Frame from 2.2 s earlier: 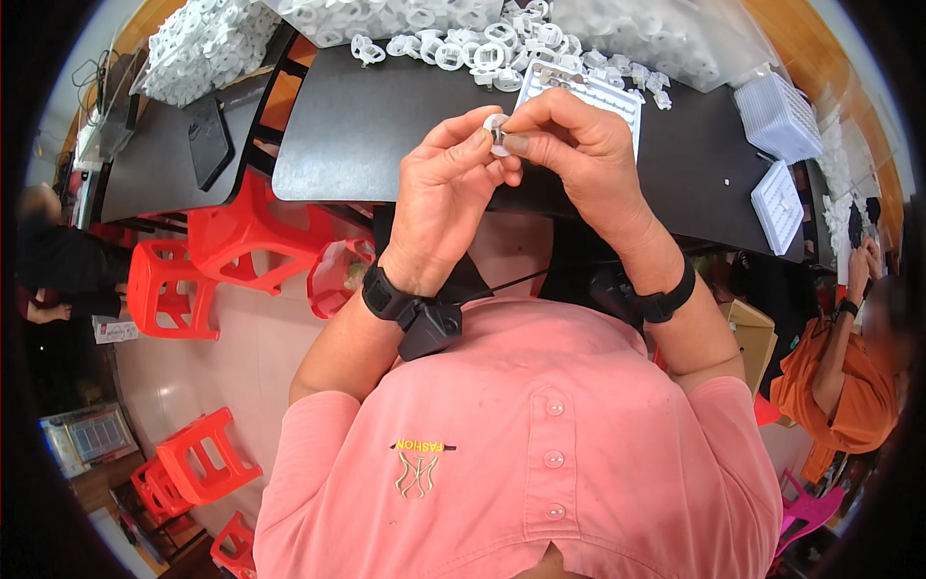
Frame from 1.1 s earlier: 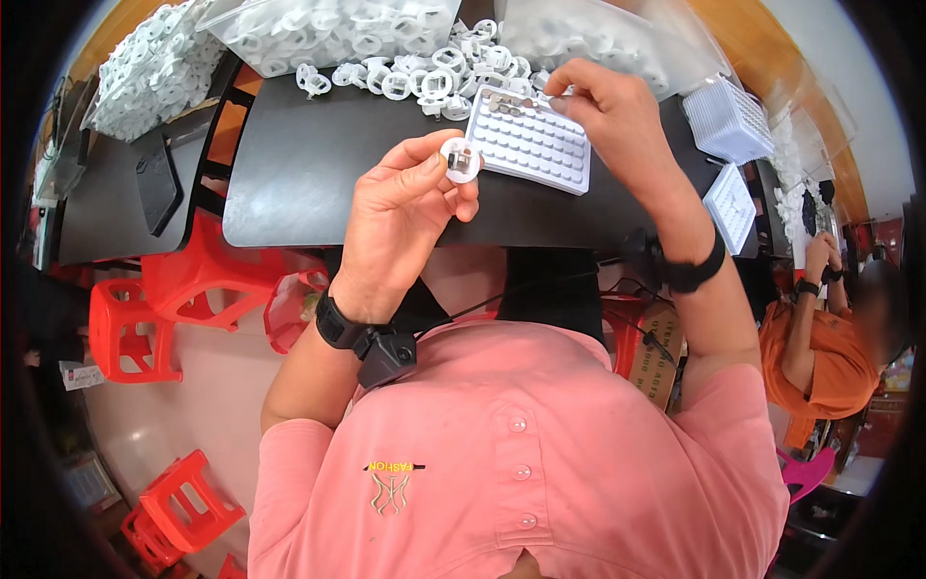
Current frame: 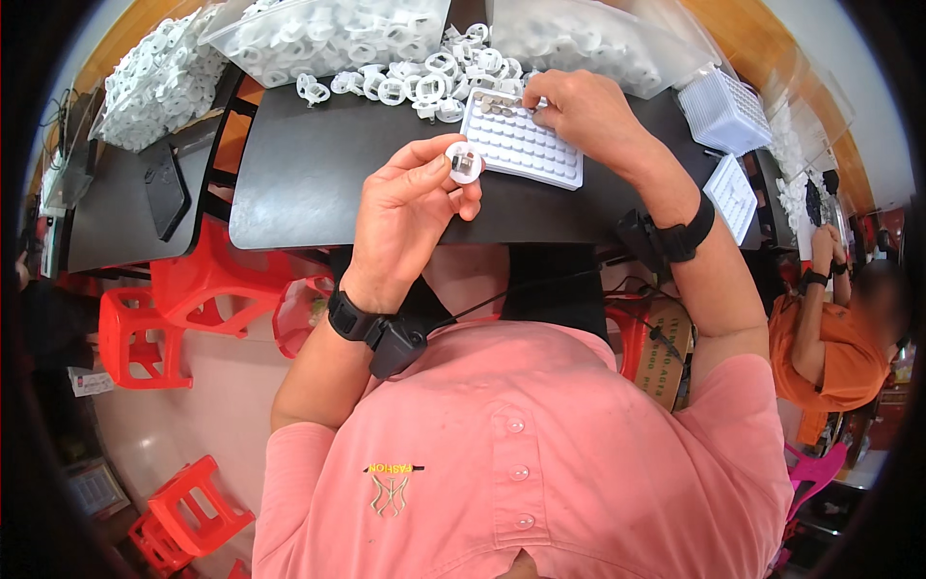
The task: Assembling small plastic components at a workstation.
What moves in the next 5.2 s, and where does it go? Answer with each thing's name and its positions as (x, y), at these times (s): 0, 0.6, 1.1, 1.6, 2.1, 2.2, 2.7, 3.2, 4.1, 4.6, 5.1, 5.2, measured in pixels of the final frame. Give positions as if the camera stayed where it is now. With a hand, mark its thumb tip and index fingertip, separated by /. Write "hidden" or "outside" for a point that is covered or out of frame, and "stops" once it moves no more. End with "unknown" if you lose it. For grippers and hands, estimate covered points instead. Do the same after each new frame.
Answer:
white plastic ring housing: (463, 162) (449, 151) (440, 147) (442, 145) (440, 144) (440, 145) (454, 150) (454, 152) stops
small silver button battery: (538, 107) (478, 166) (411, 239) (410, 239) (435, 193) (441, 183) (469, 136) (456, 149) (454, 158) stops
left hand: (433, 156)/(460, 138) (417, 144)/(437, 125) (412, 143)/(434, 124) (412, 139)/(437, 126) (415, 142)/(437, 124) (415, 143)/(434, 124) (429, 146)/(445, 128) (433, 147)/(448, 129) stops
right hand: (540, 109)/(533, 103) (472, 217)/(470, 212) (428, 242)/(419, 229) (428, 244)/(422, 236) (422, 242)/(424, 234) (421, 242)/(424, 233) (479, 150)/(479, 136) (478, 151)/(472, 147) (466, 157)/(469, 159) stops

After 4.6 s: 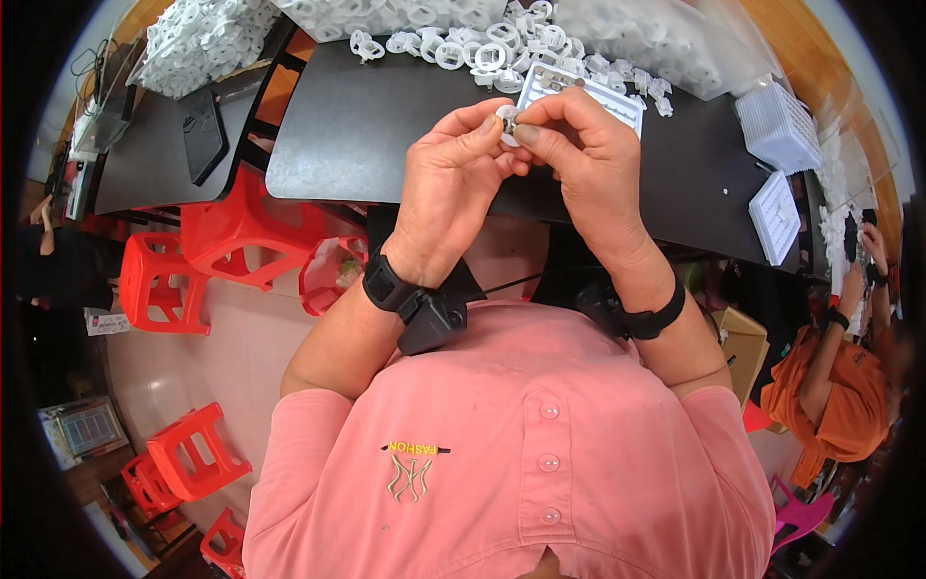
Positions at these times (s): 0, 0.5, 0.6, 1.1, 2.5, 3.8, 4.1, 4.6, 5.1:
white plastic ring housing: (508, 124) (507, 127) (505, 126) (501, 128) (505, 130) (505, 121) (501, 123) (485, 125) (484, 122)
small silver button battery: (512, 126) (508, 125) (507, 124) (503, 126) (506, 129) hidden hidden (486, 124) (485, 122)
left hand: (489, 115)/(508, 104) (488, 114)/(506, 106) (485, 114)/(504, 106) (479, 113)/(500, 109) (480, 119)/(502, 109) (486, 103)/(498, 105) (482, 109)/(498, 101) (462, 112)/(484, 105) (465, 114)/(484, 104)
right hand: (524, 131)/(526, 133) (519, 128)/(525, 130) (523, 129)/(525, 127) (513, 131)/(517, 129) (527, 135)/(528, 133) (509, 112)/(517, 117) (506, 113)/(506, 113) (509, 126)/(505, 125) (507, 132)/(501, 121)

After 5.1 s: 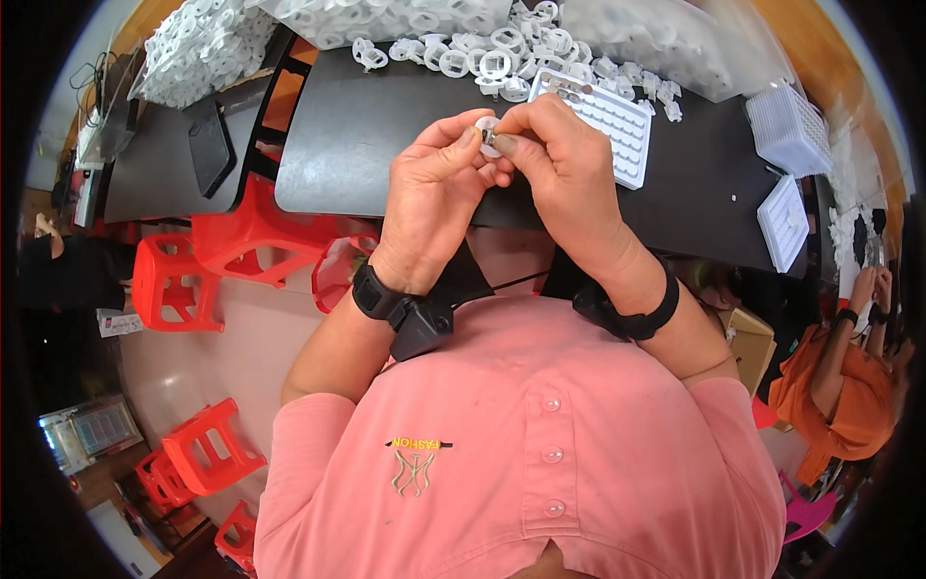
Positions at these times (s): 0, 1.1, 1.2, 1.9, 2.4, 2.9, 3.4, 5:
white plastic ring housing: (489, 136) (510, 145) (509, 144) (506, 148) (507, 147) (508, 147) (505, 151) (507, 143)
small silver button battery: (491, 136) (515, 147) (514, 147) (511, 149) (511, 148) hidden hidden hidden
left hand: (469, 128)/(489, 116) (487, 138)/(502, 118) stops
right hand: (512, 146)/(506, 135) (539, 152)/(535, 146) (539, 153)/(535, 147) (528, 153)/(527, 150) (523, 148)/(524, 150) (515, 144)/(518, 139) (518, 141)/(512, 142) (531, 141)/(530, 144)

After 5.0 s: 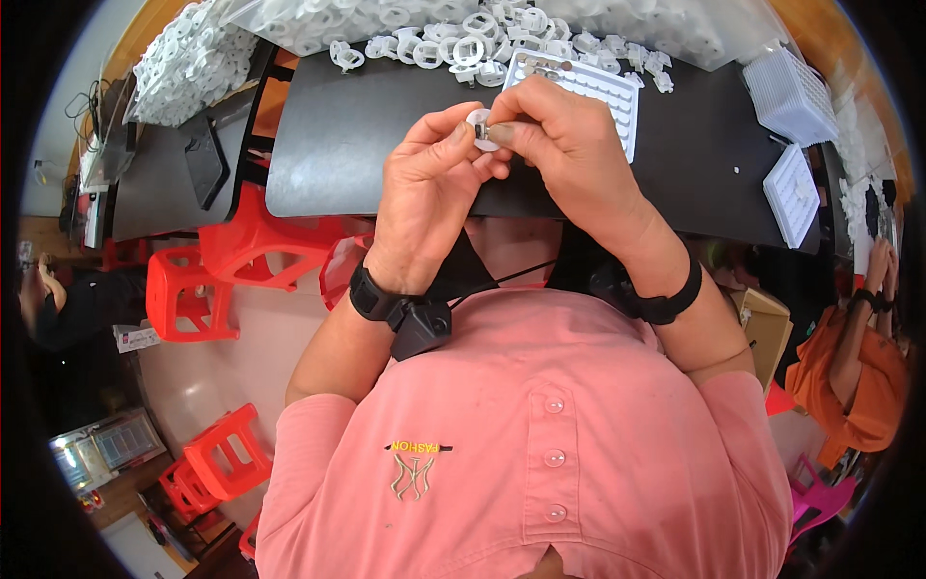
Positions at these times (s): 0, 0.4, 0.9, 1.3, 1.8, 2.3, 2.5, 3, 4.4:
white plastic ring housing: (482, 129) (487, 133) (489, 135) (494, 131) (494, 138) (502, 138) (497, 143) (505, 150) (501, 152)
left hand: (461, 129)/(477, 110) (461, 127)/(480, 111) (469, 143)/(485, 110) (494, 149)/(495, 109) (509, 155)/(504, 114) (505, 154)/(510, 114) (485, 151)/(502, 116) (489, 156)/(511, 122) (487, 162)/(502, 120)
right hand: (506, 125)/(505, 128) (501, 125)/(504, 125) (504, 131)/(510, 130) (521, 138)/(517, 131) unknown

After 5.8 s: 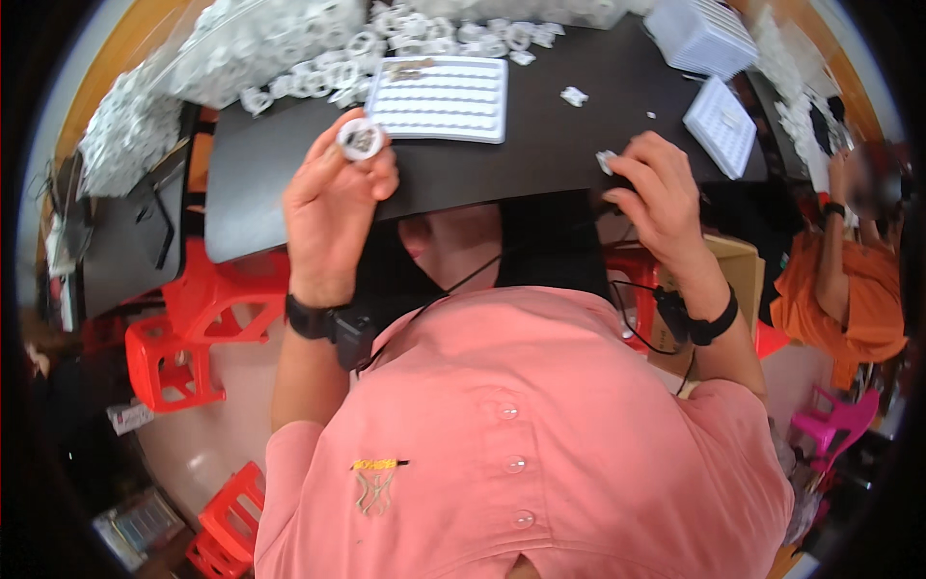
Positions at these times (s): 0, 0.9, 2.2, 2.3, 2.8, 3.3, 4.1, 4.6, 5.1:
white plastic ring housing: (360, 139) (359, 137) (368, 140) (367, 143) (375, 151) (377, 149) (380, 155) (382, 154) hidden
small white plastic cover: (606, 161) (357, 133) (369, 138) (367, 141) (379, 149) (381, 148) (385, 154) (385, 152) hidden
left hand: (332, 145)/(361, 110) (327, 134)/(367, 107) (343, 143)/(367, 110) (343, 145)/(365, 112) (350, 155)/(369, 123) (355, 148)/(373, 119) (356, 152)/(376, 123) (360, 154)/(380, 132) (291, 124)/(298, 112)
right hand: (618, 187)/(619, 168) (373, 124)/(370, 131) (375, 130)/(375, 129) (374, 132)/(375, 133) (387, 139)/(387, 137) (381, 148)/(383, 135) (394, 147)/(391, 139) (389, 151)/(383, 126) outside

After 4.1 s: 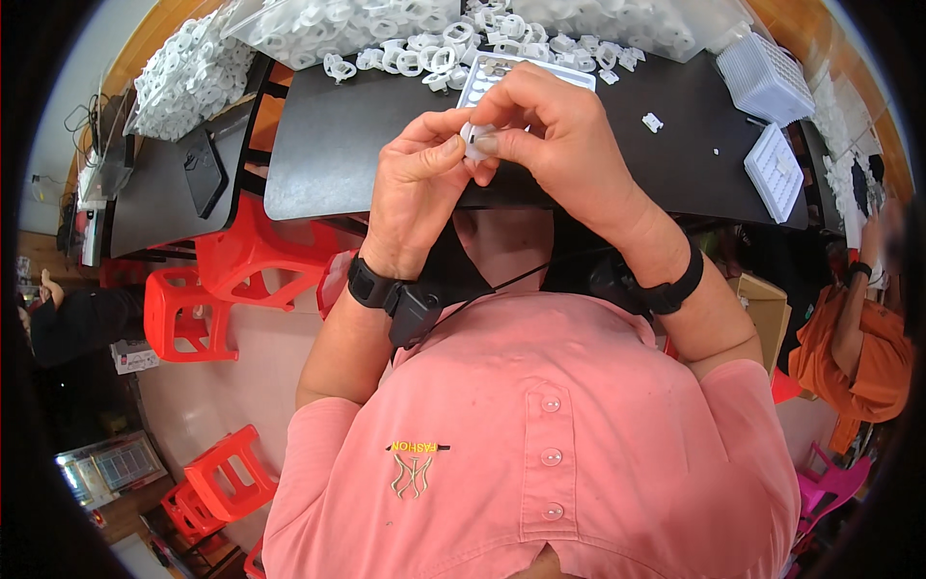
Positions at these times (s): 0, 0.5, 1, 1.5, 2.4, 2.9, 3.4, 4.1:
white plastic ring housing: hidden hidden hidden hidden hidden (438, 92) (505, 123) (505, 146)
left hand: (451, 135)/(473, 111) (456, 137)/(477, 120) (382, 95)/(388, 85) (384, 61)/(389, 57) (412, 69)/(405, 69) (410, 88)/(427, 87) (471, 107)/(495, 111) (480, 154)/(497, 134)
right hand: (492, 137)/(492, 129) (486, 140)/(484, 115) outside (524, 159)/(528, 151) (537, 159)/(540, 156) (520, 160)/(521, 153) (517, 150)/(507, 104) (506, 172)/(507, 126)

